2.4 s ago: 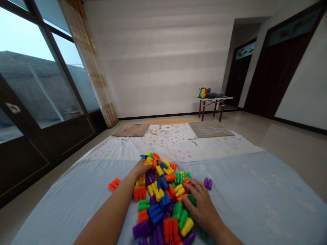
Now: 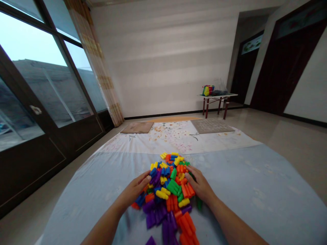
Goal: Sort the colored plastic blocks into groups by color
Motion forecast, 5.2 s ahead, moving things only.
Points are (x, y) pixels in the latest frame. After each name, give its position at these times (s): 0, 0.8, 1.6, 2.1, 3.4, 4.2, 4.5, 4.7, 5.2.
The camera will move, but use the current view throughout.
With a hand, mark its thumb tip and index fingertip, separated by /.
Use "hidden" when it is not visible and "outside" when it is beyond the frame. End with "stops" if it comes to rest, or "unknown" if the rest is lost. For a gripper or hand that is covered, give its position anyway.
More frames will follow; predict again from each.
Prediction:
pile of colored plastic blocks: (168, 191) (162, 191) (156, 194) (157, 198) (149, 188) (149, 195) (147, 198) (147, 198) (153, 189)
orange plastic block: (135, 205) (127, 195) (127, 195) hidden hidden hidden hidden hidden hidden
left hand: (150, 177)/(152, 173) (117, 206)/(122, 194) (119, 197)/(122, 188) (128, 188)/(125, 180) (194, 177)/(190, 170) (190, 227)/(194, 210) (191, 226)/(195, 214) (176, 231)/(187, 219) (155, 238)/(158, 209)
right hand: (186, 175)/(185, 168) (164, 155)/(164, 159) (173, 171)/(168, 168) (212, 175)/(214, 168) (225, 191)/(224, 179) stops

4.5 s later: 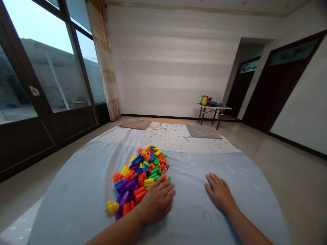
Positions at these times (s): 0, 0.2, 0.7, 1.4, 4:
pile of colored plastic blocks: (139, 177) (139, 177) (144, 173) (148, 176) (138, 177)
left hand: (172, 202)/(176, 194) (160, 201)/(169, 194) (141, 210)/(147, 187) (160, 149)/(158, 144) outside/(214, 240)

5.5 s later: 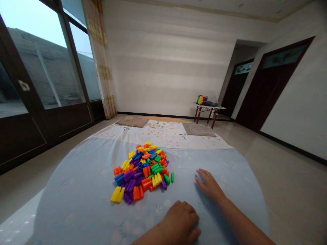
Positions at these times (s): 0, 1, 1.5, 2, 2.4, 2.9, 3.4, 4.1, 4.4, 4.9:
orange plastic block: hidden hidden hidden hidden hidden hidden hidden (160, 160) (177, 170) (179, 170)
left hand: (200, 237)/(198, 226) (191, 220)/(192, 203) (181, 214)/(183, 194) (165, 189)/(168, 178) (144, 172)/(146, 169) (143, 176)/(146, 171) (118, 167)/(120, 165) (112, 168)/(115, 168) (116, 168)/(117, 167) (115, 168)/(116, 168)
right hand: (197, 179)/(196, 171) (156, 174)/(157, 165) (156, 152)/(156, 151) (168, 154)/(163, 157) (161, 173)/(159, 169) (159, 175)/(158, 169) (158, 158)/(156, 156) (159, 155)/(161, 153) (175, 164)/(179, 165) (147, 171)/(144, 167)

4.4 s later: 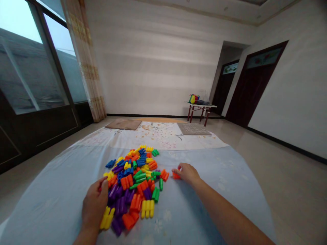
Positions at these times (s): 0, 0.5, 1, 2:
orange plastic block: (176, 175) (179, 176) (179, 176) (183, 174)
left hand: (106, 182)/(107, 179) (105, 182)/(106, 180) (134, 188)/(134, 177) (91, 185)/(94, 183)
right hand: (174, 168)/(178, 169) (144, 180)/(140, 176) (148, 172)/(144, 170) (180, 179)/(180, 172)

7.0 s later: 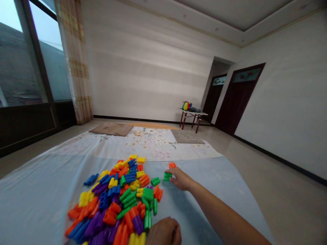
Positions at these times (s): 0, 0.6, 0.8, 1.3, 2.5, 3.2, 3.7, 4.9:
green plastic block: (168, 176) (171, 182) (183, 169) (181, 166) (198, 167) stops
orange plastic block: (145, 180) (145, 180) (145, 180) (145, 180) (145, 180) (145, 180) (145, 180) (174, 166)
right hand: (170, 180)/(164, 173) (170, 186)/(170, 177) (183, 173)/(179, 165) (180, 170)/(180, 164) (200, 170)/(198, 164) (175, 171)/(171, 165) (160, 181)/(151, 176) (178, 164)/(179, 167)

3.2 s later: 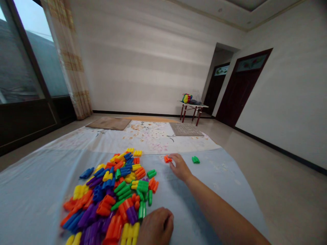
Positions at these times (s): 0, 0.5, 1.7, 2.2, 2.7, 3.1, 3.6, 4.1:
orange plastic block: (140, 174) (140, 174) (171, 159) stops
orange plastic block: hidden hidden hidden hidden (127, 206) (127, 206) (129, 206) (150, 186)
left hand: (168, 217)/(172, 223) (169, 219)/(173, 224) (169, 218)/(172, 223) (167, 220)/(171, 223) (168, 222)/(172, 226) (170, 223)/(171, 229) (172, 229)/(175, 206) (171, 222)/(175, 229)
right hand: (172, 164)/(167, 158) (155, 173)/(147, 169) (175, 157)/(176, 159) (167, 162)/(166, 158) (140, 191)/(138, 179) (145, 197)/(143, 192) (128, 226)/(123, 203) (146, 190)/(153, 189)

